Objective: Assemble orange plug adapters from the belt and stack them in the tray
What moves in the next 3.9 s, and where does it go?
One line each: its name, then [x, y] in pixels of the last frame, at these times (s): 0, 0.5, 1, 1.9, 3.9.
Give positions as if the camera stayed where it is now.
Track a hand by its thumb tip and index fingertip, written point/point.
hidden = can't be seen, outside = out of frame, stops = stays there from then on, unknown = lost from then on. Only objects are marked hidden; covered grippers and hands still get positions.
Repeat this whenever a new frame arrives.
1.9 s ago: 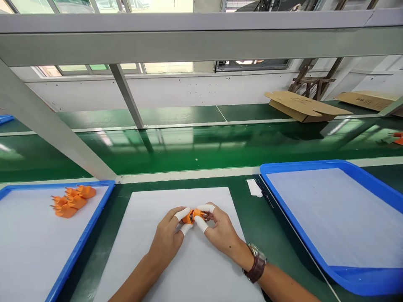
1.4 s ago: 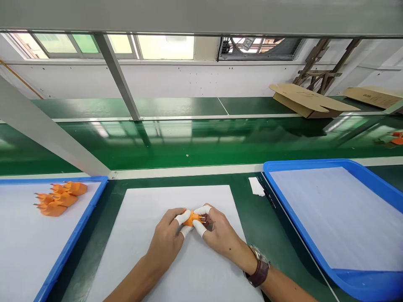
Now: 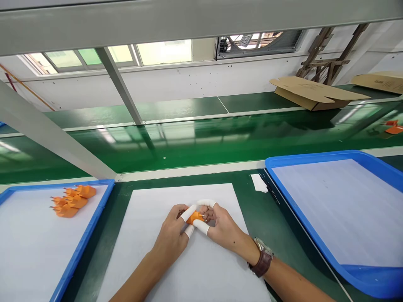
orange plug adapter: [196, 217] [180, 206] [11, 210] [47, 207] hidden
left hand: [188, 223]/[196, 209] [183, 214]/[180, 202] [32, 213]/[15, 207] [4, 207]/outside unknown
right hand: [197, 223]/[196, 207] [202, 216]/[193, 211] [197, 228]/[190, 221] [198, 226]/[189, 222] [184, 223]/[184, 212]

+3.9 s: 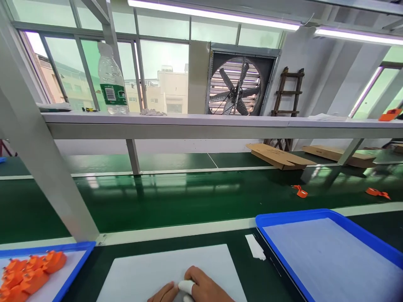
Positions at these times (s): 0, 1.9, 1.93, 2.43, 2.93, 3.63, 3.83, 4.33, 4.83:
orange plug adapter: [300, 192] [300, 192] [300, 192] [300, 192] [300, 192] [300, 192] [300, 192] [239, 201] hidden
right hand: outside/[177, 294] outside/[185, 298] outside/[185, 299] outside/[182, 296] outside/[185, 292] [227, 229]/[222, 221] [244, 208]/[244, 201] [233, 204]/[232, 199] [203, 301]/[182, 300]

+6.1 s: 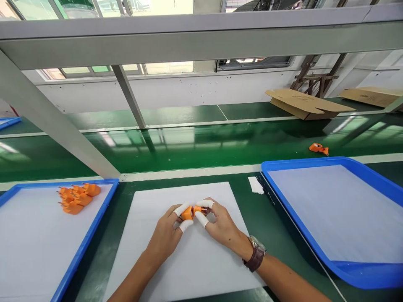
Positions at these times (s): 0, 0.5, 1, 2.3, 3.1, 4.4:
right hand: [200, 214]/[195, 207] [199, 217]/[193, 211] [198, 219]/[192, 211] [198, 218]/[191, 214] [197, 217]/[194, 214] [199, 219]/[195, 216]

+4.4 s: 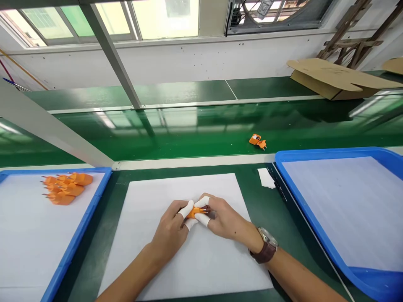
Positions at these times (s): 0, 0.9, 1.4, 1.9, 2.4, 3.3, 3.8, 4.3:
orange plug adapter: [195, 212] [159, 196] [12, 211] [34, 196] hidden hidden hidden hidden
orange plug adapter: [258, 142] [258, 142] [258, 142] [258, 142] [258, 142] [225, 221] [189, 228] [188, 217]
left hand: [191, 217]/[197, 204] [153, 200]/[159, 193] [19, 207]/[13, 206] [18, 195]/outside [199, 155]/[201, 139] [203, 215]/[201, 197] [185, 211]/[186, 201] [189, 212]/[187, 201]
right hand: [199, 218]/[195, 215] [200, 211]/[194, 207] [198, 214]/[191, 210] [199, 216]/[191, 215] [202, 215]/[195, 214] [208, 204]/[202, 195] [196, 222]/[196, 208] [196, 213]/[194, 206]

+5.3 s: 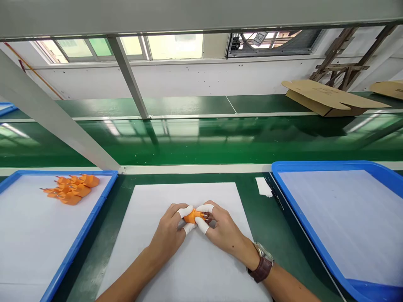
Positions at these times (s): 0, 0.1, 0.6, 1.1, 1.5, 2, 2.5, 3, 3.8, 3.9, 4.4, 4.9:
orange plug adapter: [193, 216] [193, 215] [192, 215] [193, 216] [185, 201] [157, 200] [27, 214] [29, 210] [29, 210] hidden hidden hidden
left hand: [191, 220]/[195, 209] [191, 220]/[194, 209] [189, 219]/[190, 221] [193, 221]/[196, 210] [186, 207]/[186, 198] [162, 205]/[159, 190] [45, 212]/[37, 208] [25, 215]/[7, 206] [149, 206]/[159, 193] [93, 197]/[95, 182] [39, 227]/[49, 210] [32, 227]/[50, 209]
right hand: [200, 219]/[195, 215] [200, 219]/[195, 215] [198, 218]/[195, 213] [196, 217]/[194, 212] [211, 201]/[205, 200] [206, 214]/[201, 214] [208, 215]/[204, 218] [205, 213]/[202, 216] [212, 217]/[205, 221] [213, 219]/[207, 222] [211, 219]/[205, 217] [211, 218]/[207, 219]

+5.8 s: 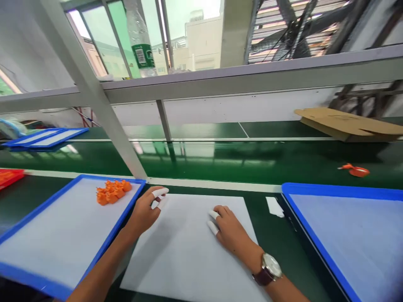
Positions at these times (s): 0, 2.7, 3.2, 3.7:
right hand: [214, 221]/[211, 221] [216, 216]/[208, 212] [214, 224]/[213, 221] [215, 222]/[216, 221]

